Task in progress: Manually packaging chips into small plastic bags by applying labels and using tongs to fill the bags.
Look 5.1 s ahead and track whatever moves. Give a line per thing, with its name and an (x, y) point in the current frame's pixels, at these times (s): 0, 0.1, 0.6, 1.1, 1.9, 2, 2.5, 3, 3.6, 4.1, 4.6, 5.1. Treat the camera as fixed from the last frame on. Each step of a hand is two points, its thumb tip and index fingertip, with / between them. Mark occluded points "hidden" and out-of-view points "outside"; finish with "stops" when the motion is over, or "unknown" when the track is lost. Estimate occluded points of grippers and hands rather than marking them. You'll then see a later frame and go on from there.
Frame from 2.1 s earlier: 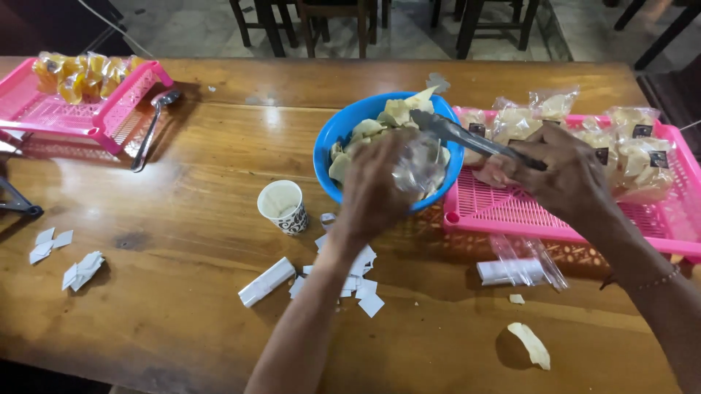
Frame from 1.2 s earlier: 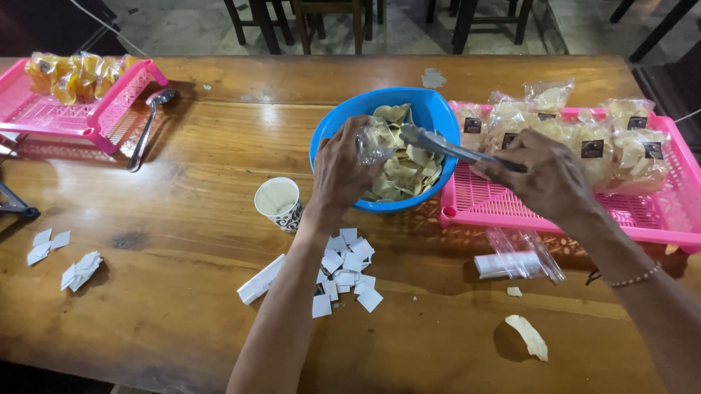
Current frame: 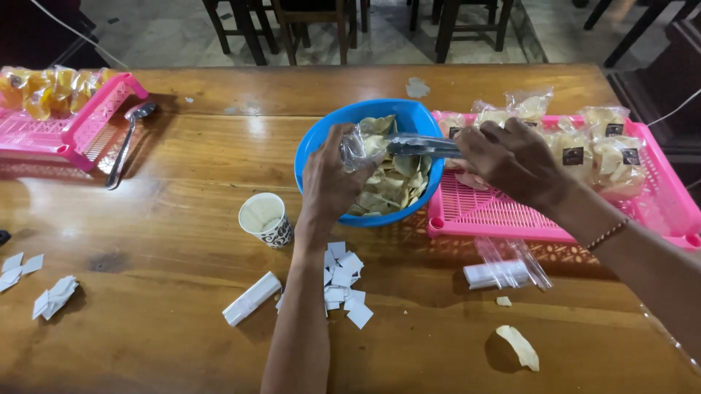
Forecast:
metal tongs: (429, 146) (428, 145) (472, 161) (467, 206) (441, 171) (437, 169) (468, 152) (471, 157) (491, 124) (501, 130) (506, 145) (513, 143)
small clear plastic bag: (359, 150) (360, 150) (357, 150) (371, 166) (381, 150) (378, 149) (373, 144) (382, 151) (394, 119) (393, 122) (384, 118) (381, 121)
pale oval chip: hidden hidden (399, 125) (402, 177) (389, 124) (384, 123) hidden hidden (373, 130) (374, 135) (367, 134) (366, 142)
left hand: (381, 160)/(354, 128) (383, 162)/(356, 130) (372, 164)/(352, 133) (343, 185)/(377, 142) (388, 167)/(365, 125) (382, 164)/(365, 133) (391, 162)/(364, 125) (401, 166)/(376, 126) (381, 146)/(341, 103) (359, 132)/(386, 136) (352, 130)/(373, 129) (344, 131)/(364, 122)
right hand: (461, 159)/(472, 147) (461, 159)/(472, 147) (508, 184)/(506, 171) (527, 209)/(555, 223) (484, 194)/(482, 198) (481, 193)/(485, 190) (496, 190)/(512, 146) (512, 186)/(508, 174) (525, 154)/(531, 132) (531, 159)/(537, 132) (541, 186)/(551, 155) (545, 179)/(561, 150)

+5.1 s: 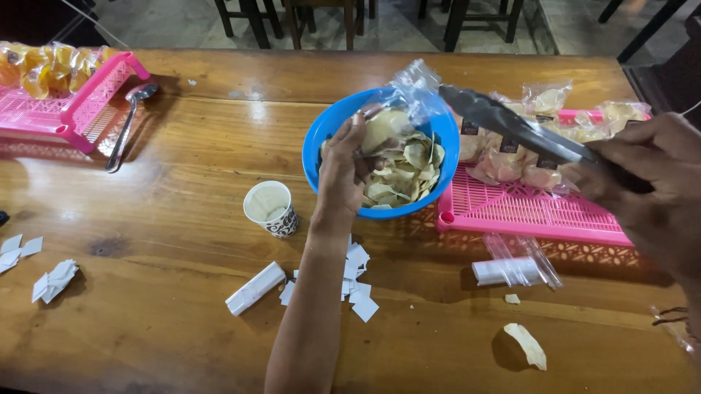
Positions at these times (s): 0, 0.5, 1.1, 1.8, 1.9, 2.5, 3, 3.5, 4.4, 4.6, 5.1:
metal tongs: (537, 136) (485, 169) (479, 166) (532, 119) (553, 110) (498, 122) (495, 142) (500, 154) (499, 115) (492, 101) (478, 74)
small clear plastic bag: (399, 107) (378, 94) (373, 95) (375, 98) (382, 100) (389, 106) (404, 119) (402, 132) (405, 135) (416, 139) (415, 147)
pale oval chip: (381, 129) (365, 121) (362, 123) (364, 125) (369, 128) (372, 131) hidden hidden hidden hidden hidden
pale oval chip: hidden hidden hidden (443, 88) (457, 67) (401, 87) (400, 116) (394, 132) hidden hidden hidden
left hand: (359, 116)/(379, 107) (341, 115)/(353, 106) (338, 114)/(351, 107) (343, 115)/(353, 111) (347, 116)/(364, 111) (355, 117)/(374, 109) (381, 124)/(391, 113) (388, 124)/(406, 121) (385, 116)/(399, 115) (395, 121)/(408, 121) (401, 124)/(417, 120)
right hand: (570, 174)/(588, 144) (506, 208)/(531, 171) (491, 185)/(521, 174) (564, 152)/(574, 144) (584, 135)/(583, 135) (534, 158)/(534, 147) (531, 175)/(523, 166) (526, 185)/(528, 162) (485, 164)/(478, 180) (473, 139)/(461, 150) (458, 132)/(459, 142)

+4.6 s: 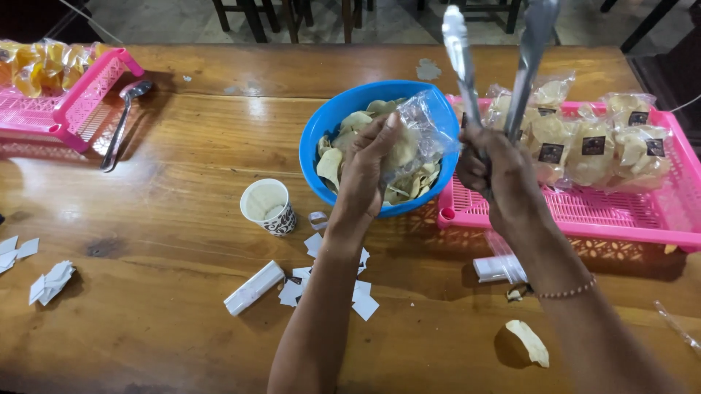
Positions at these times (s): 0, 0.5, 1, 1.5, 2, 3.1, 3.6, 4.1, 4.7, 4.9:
metal tongs: (495, 93) (481, 66) (537, 29) (570, 32) (580, 33) (574, 86) (560, 114) (543, 151) (552, 187) (568, 188)
small clear plastic bag: (417, 134) (416, 142) (445, 124) (459, 119) (456, 130) (459, 145) (460, 146) (469, 215) (460, 226) (493, 249)
left hand: (395, 116)/(408, 115) (401, 118)/(418, 114) (395, 112)/(442, 118) (438, 173)/(437, 144) (462, 182)/(474, 164) (450, 190)/(443, 183) (451, 194)/(456, 184) (468, 192)/(468, 179) (462, 205)/(469, 192) (452, 234)/(460, 215)
right hand: (476, 133)/(463, 144) (460, 126)/(461, 136) (496, 78)/(505, 97) (512, 71)/(528, 99) (519, 75)/(533, 104) (511, 143)/(531, 159) (505, 150)/(526, 173) (494, 183)/(502, 187) (508, 224)/(510, 220) (521, 218)/(530, 226)

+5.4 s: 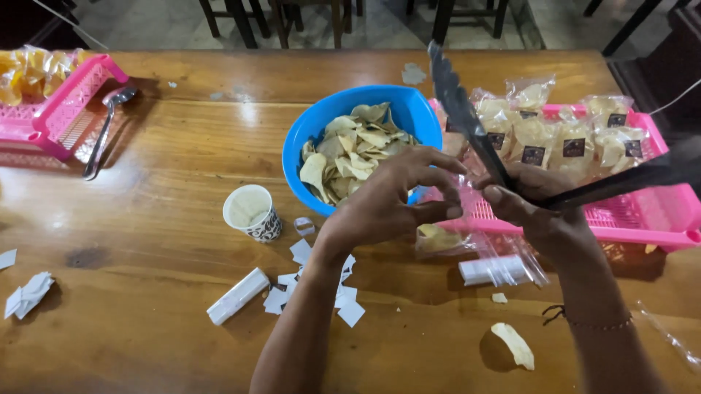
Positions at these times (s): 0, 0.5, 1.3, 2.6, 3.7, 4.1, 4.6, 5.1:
metal tongs: (537, 164) (537, 152) (539, 147) (508, 163) (515, 166) (505, 166) (552, 135) (479, 145)
small clear plastic bag: (449, 219) (439, 178) (433, 187) (428, 186) (424, 184) (421, 184) (434, 197) (444, 201)
left hand: (457, 213)/(459, 204) (456, 161)/(453, 158) (456, 160)/(456, 148) (441, 145)/(426, 159) (408, 160)/(415, 157) (402, 154)/(406, 151) (429, 174)/(428, 166) (451, 190)/(446, 181)
right hand: (488, 194)/(479, 188) (469, 185)/(463, 173) (459, 187)/(461, 169) (442, 185)/(445, 191) (451, 183)/(456, 198) (446, 188)/(448, 196) (479, 173)/(477, 181) (452, 192)/(459, 187)

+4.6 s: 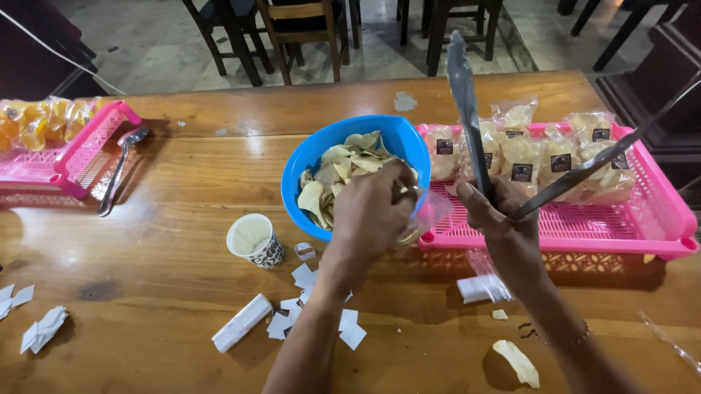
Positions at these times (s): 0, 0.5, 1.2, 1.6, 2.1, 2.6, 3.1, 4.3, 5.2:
metal tongs: (526, 153) (460, 166) (464, 161) (469, 155) (529, 159) (534, 140) (527, 132) (449, 150) (574, 121)
small clear plastic bag: (422, 217) (431, 220) (440, 222) (438, 223) (468, 258) (449, 248) (398, 219) (407, 177) (449, 183)
left hand: (416, 195)/(414, 187) (437, 210)/(432, 201) (447, 217)/(435, 210) (437, 214)/(436, 199) (483, 318)/(427, 216) (459, 285)/(467, 285) (428, 262)/(436, 216) (464, 209)/(456, 205) (430, 205)/(424, 223)
right hand: (462, 192)/(462, 200) (438, 211)/(444, 206) (460, 216)/(471, 231) (463, 215)/(465, 215) (478, 221)/(464, 207) (482, 212)/(470, 195) (531, 169)/(485, 172) (428, 217)/(431, 186) (534, 165)/(547, 181)

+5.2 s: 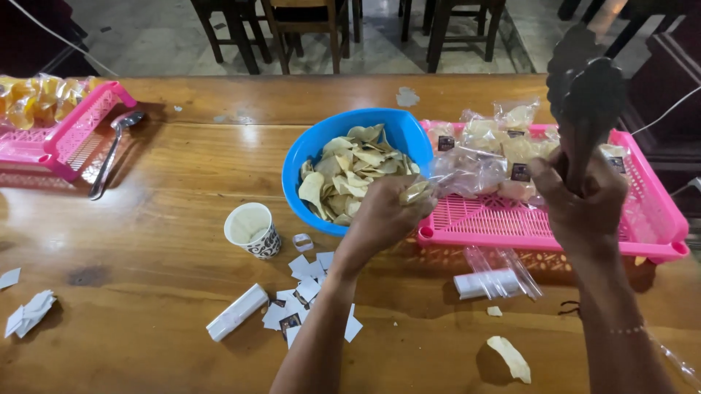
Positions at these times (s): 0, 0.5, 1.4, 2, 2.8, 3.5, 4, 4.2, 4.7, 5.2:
metal tongs: (580, 120) (508, 170) (560, 113) (445, 176) (443, 164) (436, 183) (434, 179) (451, 170) (525, 122) (499, 162)
small clear plastic bag: (455, 177) (456, 204) (373, 132) (370, 127) (354, 136) (351, 120) (354, 128) (353, 125) (373, 147) (371, 154)
wide wavy pale chip: hidden hidden hidden hidden hidden hidden hidden (394, 161) (457, 89) (416, 140)
left hand: (434, 199)/(427, 217) (441, 211)/(427, 225) (333, 139)/(342, 179) (330, 129)/(386, 143) (329, 136)/(365, 147) (322, 125)/(360, 137) (327, 129)/(366, 138) (326, 129)/(359, 172) (347, 143)/(378, 162) (347, 143)/(376, 168)
right hand: (538, 163)/(551, 180) (505, 206)/(517, 194) (555, 169)/(569, 147) (450, 198)/(499, 203) (454, 182)/(483, 178) (476, 206)/(453, 167) (452, 199)/(461, 180) (464, 188)/(485, 167) (539, 159)/(539, 145) (507, 194)/(509, 161)

